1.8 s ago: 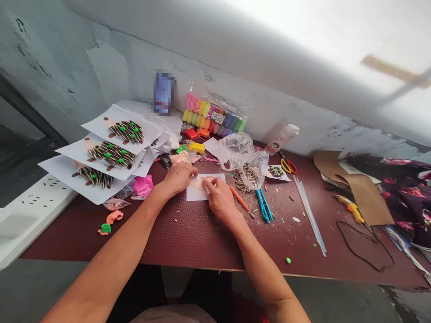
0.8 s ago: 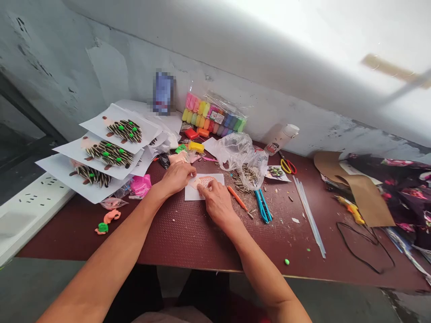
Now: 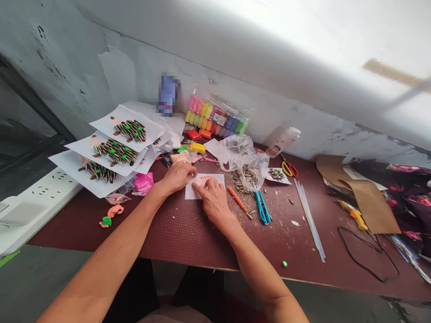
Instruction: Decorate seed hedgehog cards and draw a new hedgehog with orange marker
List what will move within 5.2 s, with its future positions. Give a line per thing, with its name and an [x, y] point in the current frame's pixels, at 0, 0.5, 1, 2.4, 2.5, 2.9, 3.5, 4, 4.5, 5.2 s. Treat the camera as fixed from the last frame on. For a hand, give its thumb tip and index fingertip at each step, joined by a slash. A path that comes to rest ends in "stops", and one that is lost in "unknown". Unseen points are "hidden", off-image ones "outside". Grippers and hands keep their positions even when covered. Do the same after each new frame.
bag of peach clay: [182, 157] [182, 157] [182, 157] [186, 158] [186, 157] [187, 155] [199, 171] [195, 160] [192, 155] [196, 147]
left hand: [191, 174]/[195, 176] [191, 175]/[195, 177] [191, 174]/[194, 177] [181, 163]/[185, 153] [182, 162]/[184, 152] [185, 160]/[184, 150] [199, 175]/[203, 168] [195, 166]/[201, 164] [188, 165]/[193, 152] [193, 161]/[203, 149]
right hand: [203, 192]/[192, 182] [202, 190]/[193, 183] [201, 189]/[195, 183] [211, 187]/[205, 186] [210, 187]/[204, 185] [203, 190]/[199, 191] [203, 192]/[201, 198] [201, 194]/[195, 195] [189, 199]/[187, 202] [192, 199]/[189, 202]

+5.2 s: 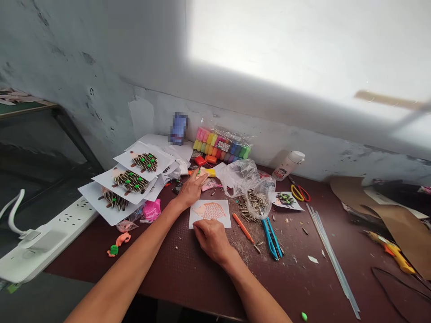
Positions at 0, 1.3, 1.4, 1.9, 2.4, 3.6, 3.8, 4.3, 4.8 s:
bag of white clay: [209, 184] [202, 178] [202, 178] [209, 188] [209, 201] stops
left hand: [198, 186]/[207, 174] [204, 176]/[201, 174] [201, 176]/[199, 172] [204, 187]/[206, 181] [210, 200]/[212, 195] [209, 194]/[211, 194] [209, 197]/[210, 195] [213, 204]/[209, 203] [212, 206]/[211, 202]
right hand: [195, 226]/[192, 230] [197, 224]/[196, 226] [196, 224]/[196, 226] [209, 212]/[210, 224] [215, 206]/[213, 212] [215, 208]/[214, 207] [215, 209]/[212, 200] [210, 211]/[208, 202] [211, 210]/[210, 202]

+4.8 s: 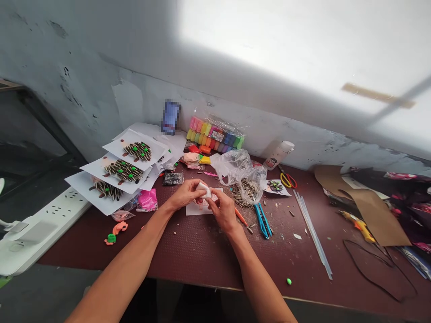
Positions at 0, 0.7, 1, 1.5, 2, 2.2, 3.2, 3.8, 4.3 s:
bag of white clay: [205, 190] [204, 190] [189, 179] [184, 190] [186, 177] [185, 175] [180, 174] stops
small piece of white clay: hidden [212, 198] [220, 189] [211, 194] [209, 194] [207, 195] [206, 193] stops
left hand: [209, 194]/[207, 190] [209, 194]/[208, 191] [190, 177]/[191, 172] [189, 178]/[193, 181] [185, 175]/[189, 173] [187, 174]/[187, 165] [191, 187]/[201, 188] [192, 188]/[201, 189] [197, 197]/[201, 188]
right hand: [207, 198]/[206, 190] [207, 199]/[207, 199] [220, 189]/[219, 192] [210, 196]/[207, 198] [210, 197]/[206, 196] [210, 198]/[207, 196] [205, 201]/[203, 197] [201, 198]/[199, 194] [201, 200]/[198, 194]

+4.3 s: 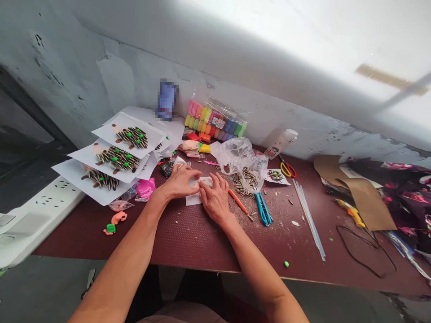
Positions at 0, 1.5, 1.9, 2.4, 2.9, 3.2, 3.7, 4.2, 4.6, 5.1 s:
left hand: [197, 186]/[202, 177] [196, 192]/[204, 175] [196, 191]/[203, 175] [196, 191]/[204, 175] [194, 192]/[204, 177] stops
right hand: [202, 189]/[199, 183] [210, 188]/[208, 183] [204, 192]/[202, 189] [201, 193]/[198, 188] [204, 191]/[202, 189] [205, 195]/[202, 188] [200, 199]/[195, 192] [213, 193]/[208, 186] [206, 196]/[200, 193] [209, 195]/[203, 188]

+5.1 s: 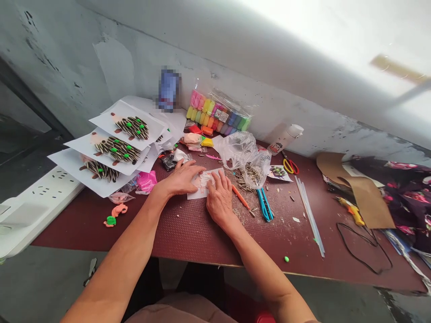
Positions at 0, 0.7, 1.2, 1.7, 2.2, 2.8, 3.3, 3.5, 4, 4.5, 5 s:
left hand: [193, 187]/[206, 171] [193, 186]/[205, 171] [190, 187]/[205, 173] [189, 187]/[205, 172] [197, 186]/[207, 172] [201, 188]/[207, 172] [200, 189]/[209, 171] [201, 189]/[209, 172] [201, 190]/[209, 172] [200, 189]/[209, 172] [193, 171]/[195, 174]
right hand: [210, 189]/[204, 182] [205, 191]/[198, 185] [205, 191]/[197, 187] [207, 188]/[199, 181] [212, 187]/[206, 179] [213, 187]/[207, 181] [213, 188]/[204, 179] [215, 189]/[205, 175] [214, 185]/[208, 178] [223, 184]/[214, 176] [221, 184]/[213, 182]

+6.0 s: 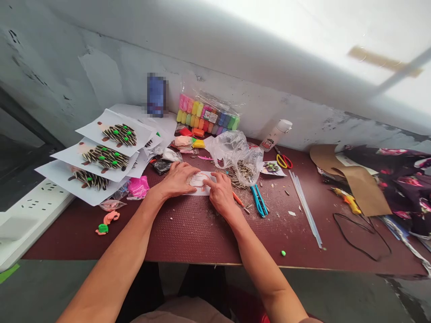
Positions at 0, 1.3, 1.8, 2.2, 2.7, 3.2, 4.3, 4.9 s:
right hand: [210, 185]/[201, 182] [211, 190]/[202, 184] [216, 186]/[205, 181] [213, 189]/[204, 183] [208, 192]/[195, 187] [212, 190]/[199, 185] [221, 188]/[210, 180] [205, 189]/[204, 182]

